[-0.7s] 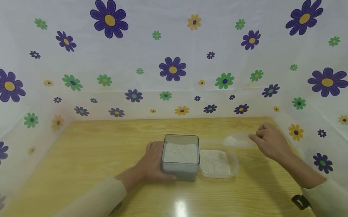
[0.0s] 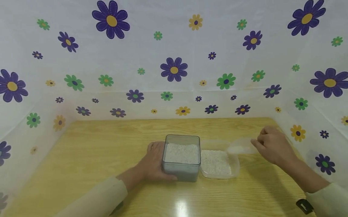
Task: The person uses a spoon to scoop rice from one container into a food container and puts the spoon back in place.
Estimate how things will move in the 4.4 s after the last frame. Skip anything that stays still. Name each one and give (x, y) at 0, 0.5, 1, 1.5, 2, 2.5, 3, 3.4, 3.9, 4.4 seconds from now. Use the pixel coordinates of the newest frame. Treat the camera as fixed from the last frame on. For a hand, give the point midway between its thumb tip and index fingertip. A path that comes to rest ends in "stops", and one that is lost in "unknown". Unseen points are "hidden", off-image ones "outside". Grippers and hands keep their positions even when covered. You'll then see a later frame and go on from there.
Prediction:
translucent plastic scoop: (241, 146) (234, 152) (225, 136) (191, 140) (182, 153) (183, 154) (182, 150) (183, 147) (202, 136) (222, 138)
right hand: (245, 144) (238, 145) (231, 128) (196, 131) (182, 143) (183, 145) (185, 144) (191, 141) (210, 132) (228, 137)

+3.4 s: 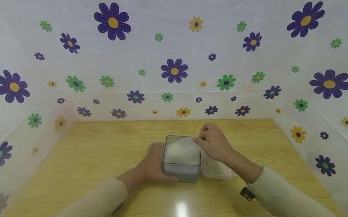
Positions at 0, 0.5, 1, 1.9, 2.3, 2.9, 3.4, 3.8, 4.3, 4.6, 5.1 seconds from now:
translucent plastic scoop: (183, 148) (202, 137) (222, 139) (234, 145) (229, 133) (195, 140) (184, 154) (181, 154) (181, 153) (181, 150) (190, 141)
right hand: (191, 141) (210, 133) (228, 137) (236, 137) (233, 127) (201, 132) (184, 145) (182, 148) (186, 146) (187, 144) (199, 137)

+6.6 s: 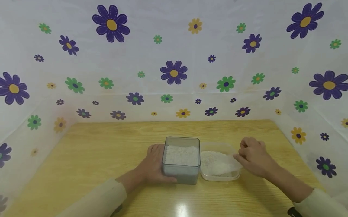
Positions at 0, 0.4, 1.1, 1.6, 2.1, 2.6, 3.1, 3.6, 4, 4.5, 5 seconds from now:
translucent plastic scoop: (224, 165) (240, 161) (215, 139) (190, 142) (183, 153) (184, 156) (186, 156) (186, 157) (187, 157) (186, 156) (184, 152)
right hand: (229, 157) (238, 150) (221, 128) (191, 127) (179, 133) (181, 141) (187, 144) (190, 149) (191, 149) (194, 148) (195, 146)

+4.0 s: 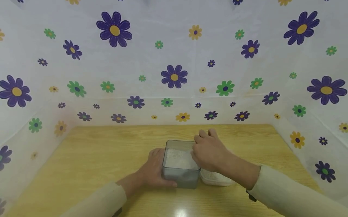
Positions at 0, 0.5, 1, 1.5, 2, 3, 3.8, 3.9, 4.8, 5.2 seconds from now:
translucent plastic scoop: (187, 160) (185, 159) (183, 155) (195, 143) (223, 143) (242, 154) (245, 165) (242, 167) (214, 135) (192, 143)
right hand: (191, 152) (193, 151) (194, 149) (206, 142) (233, 143) (247, 152) (251, 159) (248, 159) (224, 130) (201, 134)

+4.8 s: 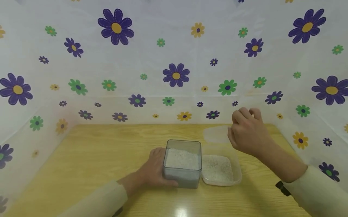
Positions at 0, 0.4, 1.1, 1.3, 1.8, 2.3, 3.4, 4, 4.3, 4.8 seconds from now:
translucent plastic scoop: (216, 135) (194, 143) (183, 158) (182, 159) (183, 157) (189, 150) (229, 150) (238, 155) (235, 149) (207, 142)
right hand: (226, 130) (203, 134) (186, 151) (188, 152) (190, 150) (200, 145) (235, 147) (243, 146) (241, 140) (218, 135)

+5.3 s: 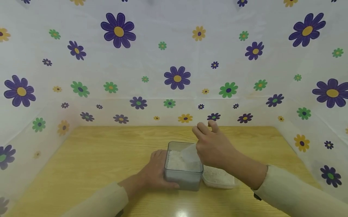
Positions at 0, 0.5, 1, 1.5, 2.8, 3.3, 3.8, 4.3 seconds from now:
translucent plastic scoop: (190, 154) (187, 160) (186, 161) (184, 161) (189, 154) (216, 145) (241, 161) (247, 163)
right hand: (199, 144) (193, 150) (191, 152) (191, 155) (202, 149) (226, 145) (248, 157) (253, 154)

